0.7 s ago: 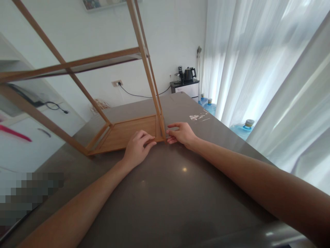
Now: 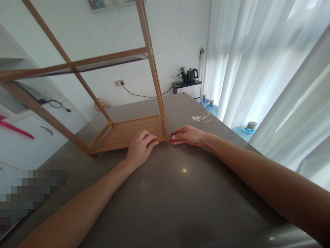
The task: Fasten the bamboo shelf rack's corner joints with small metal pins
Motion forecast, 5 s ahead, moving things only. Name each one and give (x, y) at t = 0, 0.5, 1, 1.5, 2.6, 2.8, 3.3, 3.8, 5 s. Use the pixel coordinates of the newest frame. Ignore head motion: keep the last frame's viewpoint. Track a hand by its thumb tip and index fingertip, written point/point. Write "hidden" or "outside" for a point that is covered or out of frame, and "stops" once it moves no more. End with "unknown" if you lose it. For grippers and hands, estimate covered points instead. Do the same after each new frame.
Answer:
bamboo shelf rack: (97, 64) (97, 63) (90, 59) (85, 57) (76, 58) (74, 60) (69, 57) (63, 53) (61, 55)
small metal hex key: (171, 138) (170, 140) (170, 138) (173, 140) (169, 137) (168, 136) (171, 131) (170, 132) (165, 135)
right hand: (171, 139)/(170, 136) (171, 139)/(171, 137) (170, 135)/(172, 140) (168, 133)/(172, 139) (168, 134)/(168, 137) (167, 127)/(170, 137) (168, 124)/(169, 129) (170, 131)/(168, 129) (166, 136)/(167, 135)

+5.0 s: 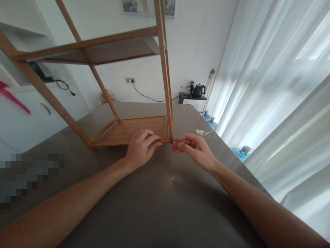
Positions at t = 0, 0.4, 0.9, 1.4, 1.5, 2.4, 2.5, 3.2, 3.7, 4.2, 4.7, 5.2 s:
small metal hex key: (175, 142) (176, 139) (176, 140) (177, 144) (179, 147) (177, 139) (177, 137) (177, 142) (180, 147) (178, 143) (179, 141) (180, 140)
left hand: (160, 144)/(160, 139) (160, 145)/(161, 141) (161, 145)/(161, 140) (161, 144)/(161, 140) (161, 143)/(161, 139) (161, 147)/(161, 143) (161, 147)/(161, 143) (162, 145)/(161, 140) (162, 144)/(162, 139) (162, 144)/(162, 139) (163, 149)/(163, 144) (163, 149)/(163, 144)
right hand: (177, 143)/(175, 143) (176, 135)/(177, 142) (178, 137)/(174, 139) (177, 144)/(176, 148) (176, 143)/(176, 142) (177, 134)/(177, 139) (176, 134)/(176, 133) (179, 144)/(175, 140) (176, 141)/(176, 140) (180, 147)/(176, 142) (180, 137)/(179, 141) (180, 137)/(179, 134)

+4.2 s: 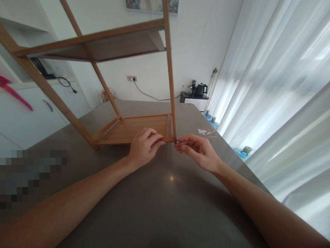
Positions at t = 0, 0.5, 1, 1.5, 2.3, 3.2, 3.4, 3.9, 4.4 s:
right hand: (181, 146)/(177, 142) (182, 136)/(180, 140) (181, 137)/(180, 133) (182, 137)/(179, 136) (183, 142)/(181, 148) (179, 141)/(182, 150) (180, 143)/(181, 150) (180, 143)/(181, 144) (179, 147)/(179, 148)

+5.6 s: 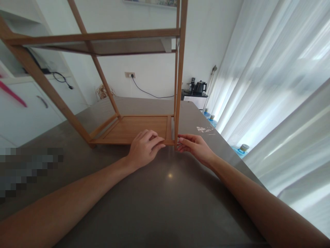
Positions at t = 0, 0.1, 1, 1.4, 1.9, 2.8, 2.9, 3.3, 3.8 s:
bamboo shelf rack: (110, 46) (110, 46) (108, 45) (108, 45) (112, 47) (110, 41) (110, 43) (111, 45) (116, 50)
right hand: (179, 140)/(176, 137) (179, 141)/(176, 137) (179, 141)/(178, 142) (180, 145)/(177, 144) (177, 139)/(178, 134) (178, 140)/(177, 142) (177, 141)/(178, 141) (181, 140)/(180, 144) (180, 138)/(179, 133)

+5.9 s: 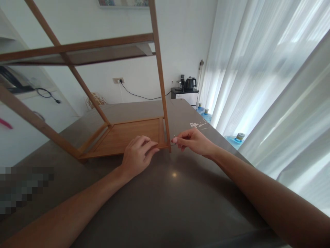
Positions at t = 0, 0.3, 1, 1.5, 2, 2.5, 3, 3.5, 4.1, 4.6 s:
bamboo shelf rack: (91, 54) (90, 52) (85, 48) (84, 46) (83, 52) (82, 52) (77, 48) (82, 53) (88, 56) (93, 63)
small metal hex key: (174, 143) (175, 135) (174, 140) (176, 150) (173, 142) (171, 136) (173, 139) (173, 145) (175, 146) (174, 149)
right hand: (173, 142)/(175, 146) (172, 135)/(173, 129) (173, 142)/(170, 134) (172, 141)/(175, 154) (172, 147)/(178, 157) (171, 128)/(173, 137) (173, 136)/(171, 140) (169, 140)/(174, 151) (173, 144)/(177, 150) (176, 154)/(175, 157)

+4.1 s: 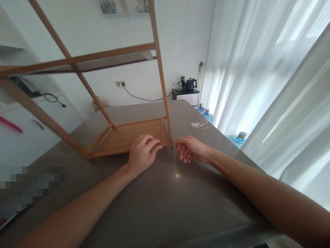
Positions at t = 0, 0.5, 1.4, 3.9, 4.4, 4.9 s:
bamboo shelf rack: (96, 63) (101, 69) (108, 71) (158, 107) (129, 78) (132, 78)
small metal hex key: (177, 145) (176, 148) (178, 146) (179, 135) (181, 150) (178, 155)
left hand: (160, 147)/(159, 143) (162, 149)/(161, 146) (170, 151)/(169, 142) (172, 145)/(170, 138) (171, 148)/(171, 140) (171, 150)/(171, 141)
right hand: (175, 142)/(179, 148) (178, 152)/(177, 155) (176, 147)/(180, 148) (179, 132)/(181, 135) (178, 147)/(176, 146) (176, 150)/(174, 150)

